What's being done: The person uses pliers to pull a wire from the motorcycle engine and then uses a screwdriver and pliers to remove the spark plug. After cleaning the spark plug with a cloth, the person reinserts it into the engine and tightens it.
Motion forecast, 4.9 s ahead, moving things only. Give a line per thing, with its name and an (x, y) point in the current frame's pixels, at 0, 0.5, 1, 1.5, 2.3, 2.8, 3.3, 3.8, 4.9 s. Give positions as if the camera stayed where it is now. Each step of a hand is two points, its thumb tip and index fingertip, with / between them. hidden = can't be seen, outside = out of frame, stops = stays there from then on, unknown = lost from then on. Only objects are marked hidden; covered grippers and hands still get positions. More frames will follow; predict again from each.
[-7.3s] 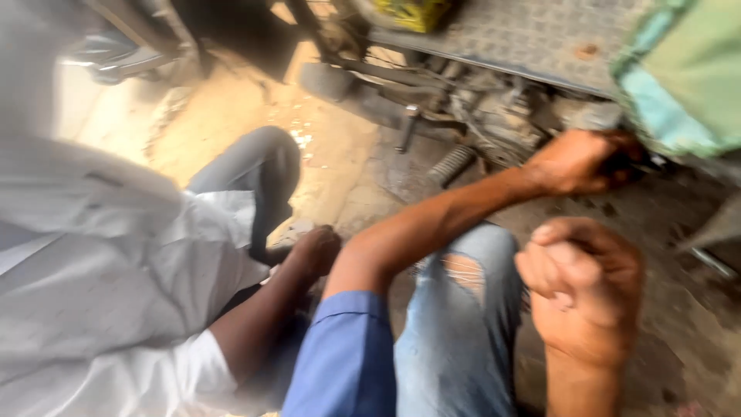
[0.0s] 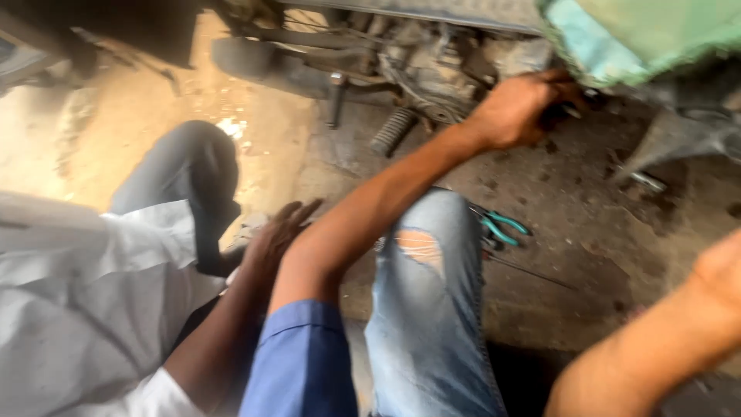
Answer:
teal-handled pliers: (494, 224) (494, 224) (494, 224) (486, 224) (563, 194) stops
black L-shaped spark plug cap: hidden (485, 246) (485, 246) (485, 246) (493, 243) (619, 185) (630, 187) (635, 185) (643, 149)
black ignition wire: (560, 112) (560, 127) hidden hidden (575, 124) (573, 122) (578, 122) stops
left hand: (554, 126)/(579, 102) (553, 128)/(574, 118) (352, 166)/(355, 148) (325, 174)/(325, 154) (568, 121)/(583, 113) (562, 121)/(583, 115) (579, 128)/(598, 115) (584, 126)/(596, 112) (587, 128)/(597, 111)

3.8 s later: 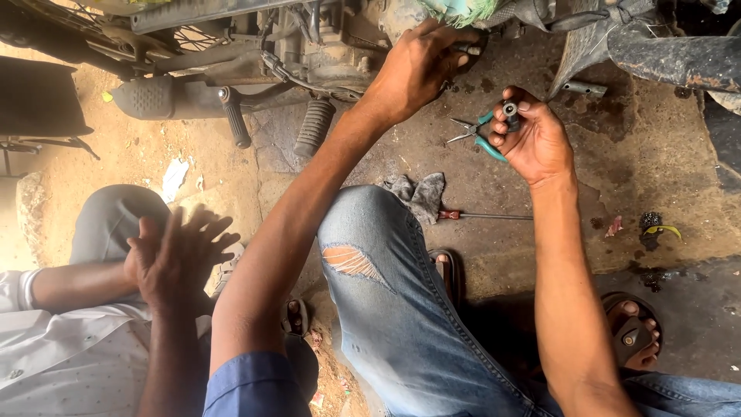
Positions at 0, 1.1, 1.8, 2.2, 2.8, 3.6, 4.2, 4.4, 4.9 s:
black L-shaped spark plug cap: (511, 116) (510, 69) (521, 81) (510, 82) (486, 89) (483, 97) (484, 80) (492, 94) (489, 85)
black ignition wire: (462, 53) (466, 53) (465, 60) (464, 61) (448, 86) (443, 106) (441, 109) (446, 113) (442, 105)
left hand: (465, 58)/(472, 37) (472, 58)/(477, 34) (452, 65)/(468, 49) (452, 66)/(468, 51) (460, 71)/(470, 53) (459, 74)/(476, 61) (446, 72)/(476, 55) (451, 63)/(474, 54) (449, 71)/(474, 54)
right hand: (524, 105)/(509, 96) (497, 71)/(500, 58) (530, 69)/(511, 69) (523, 75)/(508, 68) (493, 88)/(485, 72) (465, 107)/(474, 99) (488, 95)/(502, 80) (499, 85)/(501, 86) (498, 76)/(486, 86)

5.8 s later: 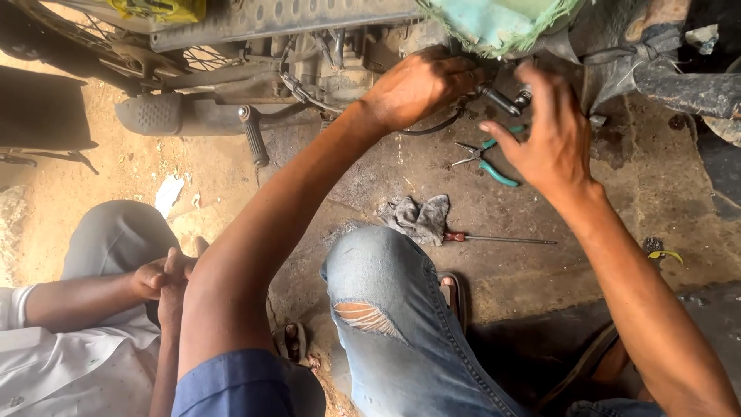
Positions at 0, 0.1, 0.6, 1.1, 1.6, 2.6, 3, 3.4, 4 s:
black L-shaped spark plug cap: (509, 102) (505, 102) (499, 96) (498, 107) (509, 95) (493, 108) (496, 105) (488, 116) (500, 122)
black ignition wire: (450, 119) (448, 119) (447, 114) (447, 118) (449, 122) (447, 130) (447, 129) (447, 130) (450, 150)
left hand: (458, 87)/(484, 66) (459, 85)/(486, 65) (460, 86)/(485, 64) (454, 82)/(486, 62) (456, 83)/(480, 66) (457, 87)/(475, 72) (451, 85)/(476, 65) (454, 96)/(479, 71) (457, 104)/(481, 84)
right hand: (509, 103)/(506, 98) (496, 107)/(503, 98) (506, 93)/(485, 112) (493, 95)/(496, 84) (503, 86)/(496, 99) (476, 138)/(490, 103) (489, 113)/(515, 87) (464, 138)/(484, 102) (487, 119)/(509, 94)

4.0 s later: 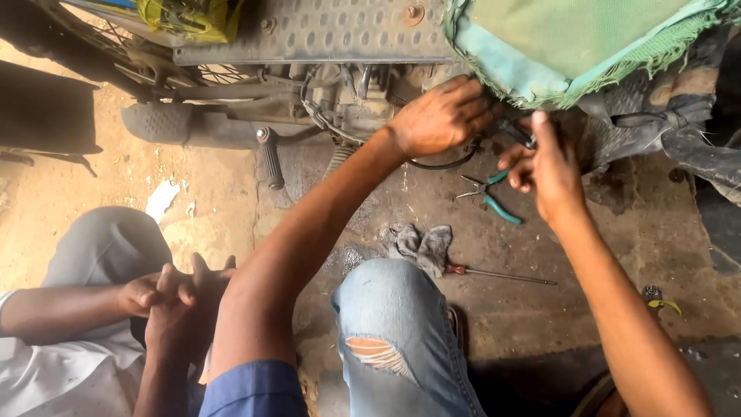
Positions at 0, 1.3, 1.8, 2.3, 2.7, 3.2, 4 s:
black L-shaped spark plug cap: (521, 134) (521, 125) (521, 133) (516, 126) (523, 116) (513, 132) (513, 117)
black ignition wire: (465, 159) (464, 138) (460, 146) (460, 143) (463, 150) (464, 147) (455, 140)
left hand: (475, 112)/(503, 94) (475, 108)/(498, 86) (471, 106)/(495, 85) (471, 109)/(493, 87) (473, 112)/(501, 89) (472, 110)/(499, 90) (461, 102)/(490, 82)
right hand: (508, 131)/(532, 106) (528, 123)/(517, 120) (507, 132)/(522, 130) (496, 133)/(515, 111) (517, 133)/(528, 118) (500, 149)/(518, 107) (514, 116)/(541, 106)

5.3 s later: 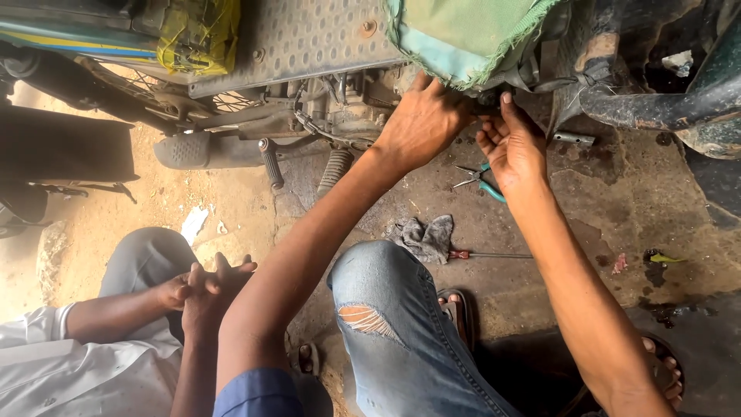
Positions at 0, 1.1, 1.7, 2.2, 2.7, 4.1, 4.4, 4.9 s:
left hand: (470, 121)/(461, 112) (464, 119)/(457, 124) (449, 118)/(444, 119) (447, 122)/(441, 125) (456, 120)/(452, 121) (456, 123)/(452, 123) (457, 129)/(445, 136) (449, 127)/(435, 138)
right hand: (506, 97)/(501, 106) (492, 106)/(490, 108) (486, 118)/(494, 103) (489, 110)/(482, 104) (487, 116)/(479, 112) (485, 117)/(474, 114) (479, 118)/(474, 120) (485, 117)/(480, 113)

